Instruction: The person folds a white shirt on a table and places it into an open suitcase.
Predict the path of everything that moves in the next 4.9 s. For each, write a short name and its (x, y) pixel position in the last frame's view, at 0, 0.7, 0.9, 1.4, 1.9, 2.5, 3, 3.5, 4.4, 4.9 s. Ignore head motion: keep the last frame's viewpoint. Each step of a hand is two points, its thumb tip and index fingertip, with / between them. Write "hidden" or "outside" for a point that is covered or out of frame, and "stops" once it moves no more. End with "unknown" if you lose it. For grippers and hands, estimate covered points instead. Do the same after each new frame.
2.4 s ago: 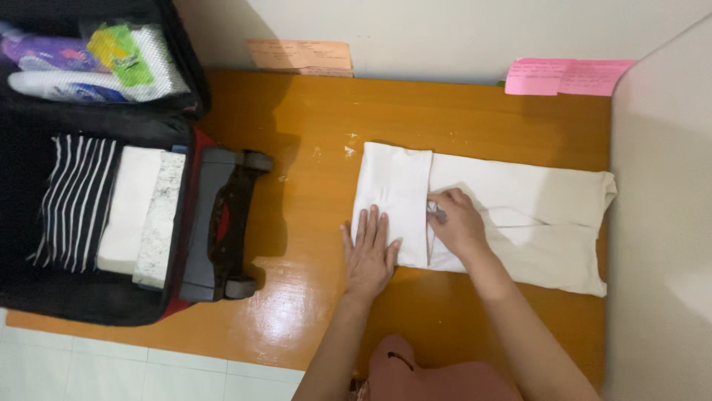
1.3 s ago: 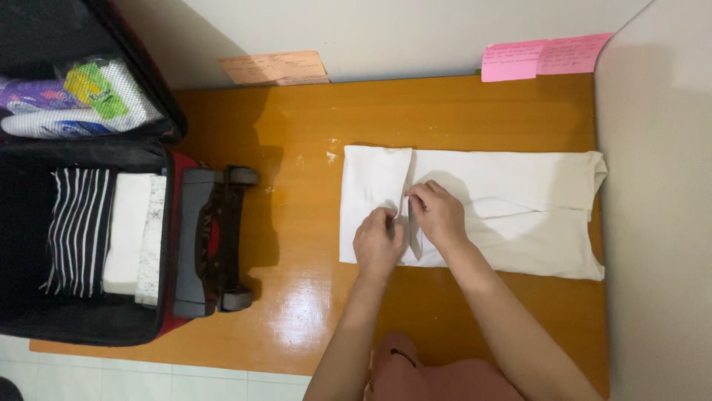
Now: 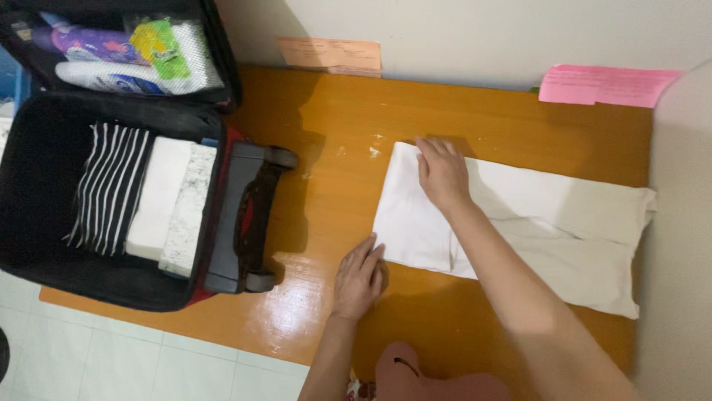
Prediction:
white shirt: (510, 226) (506, 222) (511, 223) (518, 219) (527, 214) (533, 202) (523, 209) (505, 200) (459, 227) (451, 243)
left hand: (378, 266)/(381, 246) (395, 235)/(395, 211) (399, 233)/(398, 207) (438, 163)/(453, 139) (459, 162)/(461, 165) (460, 181)/(475, 159) (422, 215)/(424, 185) (393, 215)/(409, 193) (411, 264)/(420, 249) (397, 228)/(402, 210)
right hand: (420, 157)/(419, 137) (407, 183)/(417, 156) (430, 202)/(454, 176) (441, 243)/(464, 220) (454, 244)/(467, 245) (429, 227)/(456, 201) (454, 259)/(463, 230) (531, 267)/(533, 261) (441, 272)/(446, 251) (421, 321)/(424, 319)

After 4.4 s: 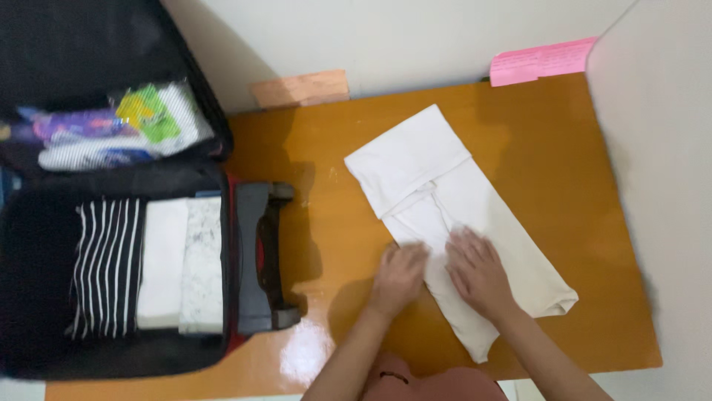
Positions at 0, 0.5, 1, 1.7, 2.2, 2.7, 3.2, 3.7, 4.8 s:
white shirt: (456, 223) (452, 239) (458, 243) (458, 247) (452, 246) (447, 231) (440, 241) (432, 236) (432, 230)
left hand: (421, 268)/(426, 252) (398, 238)/(399, 221) (438, 279)/(433, 249) (467, 367)/(482, 337) (442, 337)/(448, 329) (434, 303)/(423, 294) (399, 281)/(397, 278) (390, 273)/(381, 269) (497, 273)/(501, 254)
right hand: (451, 268)/(451, 247) (443, 321)/(446, 318) (482, 325)/(475, 318) (570, 321)/(547, 310) (541, 308)/(521, 299) (518, 270)/(510, 264) (493, 285)/(482, 281) (483, 271)/(475, 268) (496, 319)/(498, 315)

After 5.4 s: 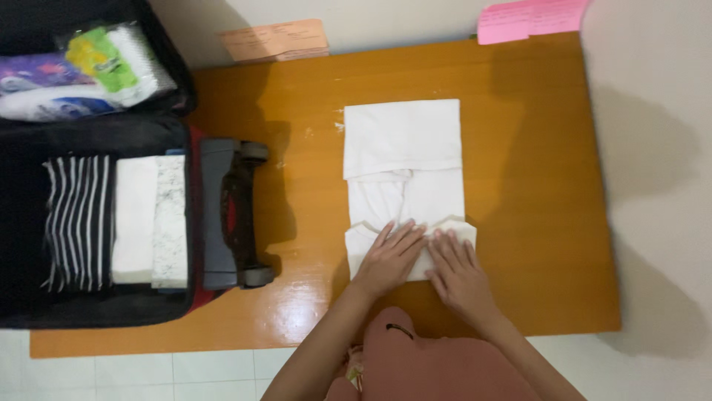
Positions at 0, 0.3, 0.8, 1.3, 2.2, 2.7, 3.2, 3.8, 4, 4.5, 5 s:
white shirt: (406, 190) (404, 194) (399, 196) (396, 194) (400, 169) (399, 166) (399, 165) (403, 168) stops
left hand: (418, 250)/(424, 236) (367, 240)/(365, 217) (352, 231)/(345, 232) (365, 300)/(367, 253) (358, 189)/(347, 194) (395, 215)/(390, 185) (394, 206)/(390, 179) (350, 225)/(343, 227) (346, 228)/(341, 232) (350, 189)/(358, 179) (341, 187)/(348, 179)
right hand: (434, 270)/(437, 242) (416, 270)/(428, 237) (364, 290)/(345, 275) (442, 283)/(436, 245) (452, 179)/(460, 182) (418, 209)/(432, 177) (421, 210)/(430, 181) (465, 228)/(470, 226) (463, 227)/(469, 227) (396, 243)/(384, 217) (383, 232)/(364, 204)

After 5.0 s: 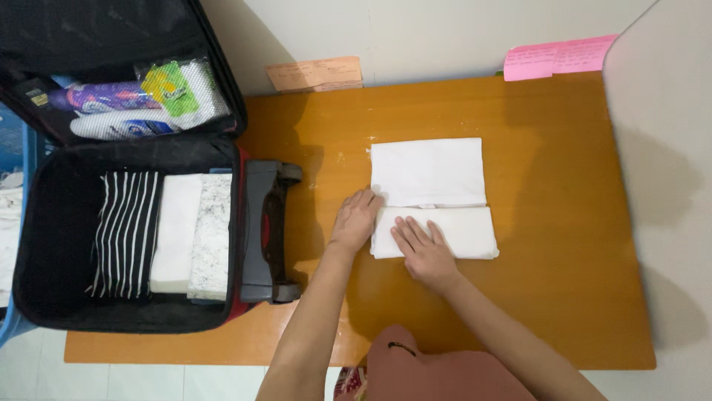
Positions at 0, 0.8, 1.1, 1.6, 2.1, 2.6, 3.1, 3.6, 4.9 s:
white shirt: (431, 199) (428, 195) (428, 195) (428, 192) (428, 183) (428, 183) (429, 178) (437, 188) (434, 175)
left hand: (372, 211)/(379, 204) (372, 206)/(370, 204) (371, 210)/(371, 206) (372, 200)/(373, 196) (372, 194)/(373, 190) (374, 209)/(375, 203) (442, 229)/(444, 208) (465, 227)/(466, 207) (450, 178)/(439, 172)
right hand: (411, 256)/(395, 228) (400, 234)/(396, 219) (402, 236)/(397, 221) (397, 217)/(407, 214) (393, 204)/(399, 173) (415, 182)/(418, 168) (461, 181)/(465, 182) (470, 202)/(472, 199) (501, 202)/(500, 196)

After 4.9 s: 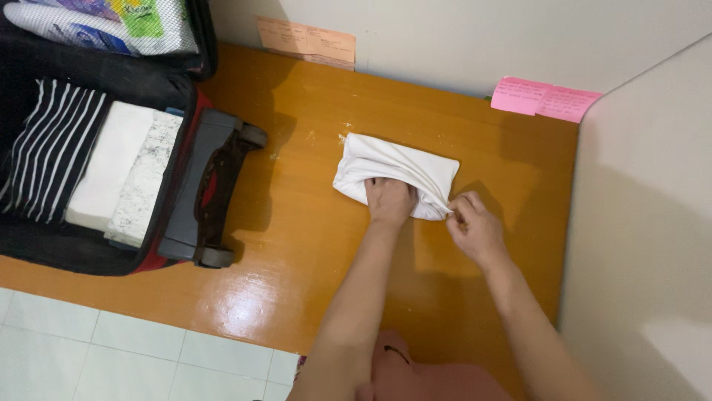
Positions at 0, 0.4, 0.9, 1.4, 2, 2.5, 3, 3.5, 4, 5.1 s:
white shirt: (396, 175) (396, 177) (400, 172) (403, 173) (397, 177) (388, 178) (381, 176) (377, 168) (373, 169) (385, 172)
left hand: (411, 182)/(403, 173) (409, 203)/(409, 192) (433, 214)/(428, 190) (425, 203)/(418, 188) (348, 189)/(344, 176) (337, 182)/(337, 177) (335, 188)/(334, 183) (324, 200)/(330, 192) (316, 198)/(317, 192) (420, 217)/(421, 187)
right hand: (450, 217)/(451, 211) (439, 210)/(451, 207) (447, 203)/(456, 205) (448, 212)/(457, 215) (433, 223)/(440, 229) (358, 192)/(357, 178) (357, 189)/(357, 184) (376, 168)/(370, 166) (334, 193)/(338, 186) (442, 185)/(445, 182)

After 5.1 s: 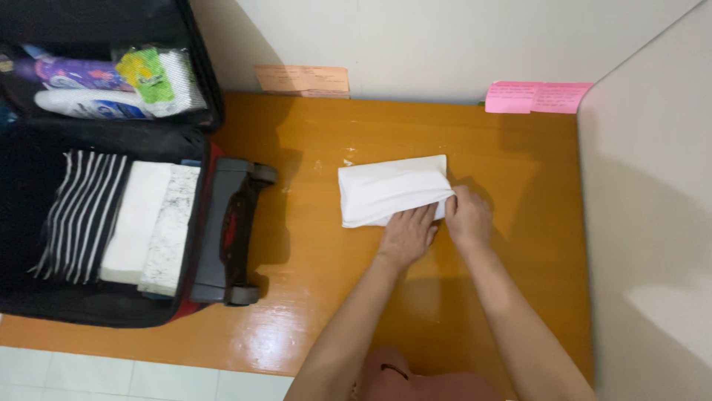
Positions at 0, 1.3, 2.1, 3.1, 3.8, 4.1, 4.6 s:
white shirt: (395, 190) (402, 182) (396, 196) (380, 190) (379, 182) (383, 186) (396, 187)
left hand: (436, 229)/(432, 200) (448, 202)/(445, 182) (345, 215)/(344, 200) (333, 212)/(330, 206) (327, 219)/(326, 214) (329, 222)/(329, 216) (380, 240)/(385, 231)
right hand: (452, 195)/(455, 191) (460, 217)/(461, 211) (434, 237)/(440, 236) (368, 190)/(371, 181) (358, 198)/(369, 182) (363, 213)/(372, 198) (395, 199)/(403, 188)

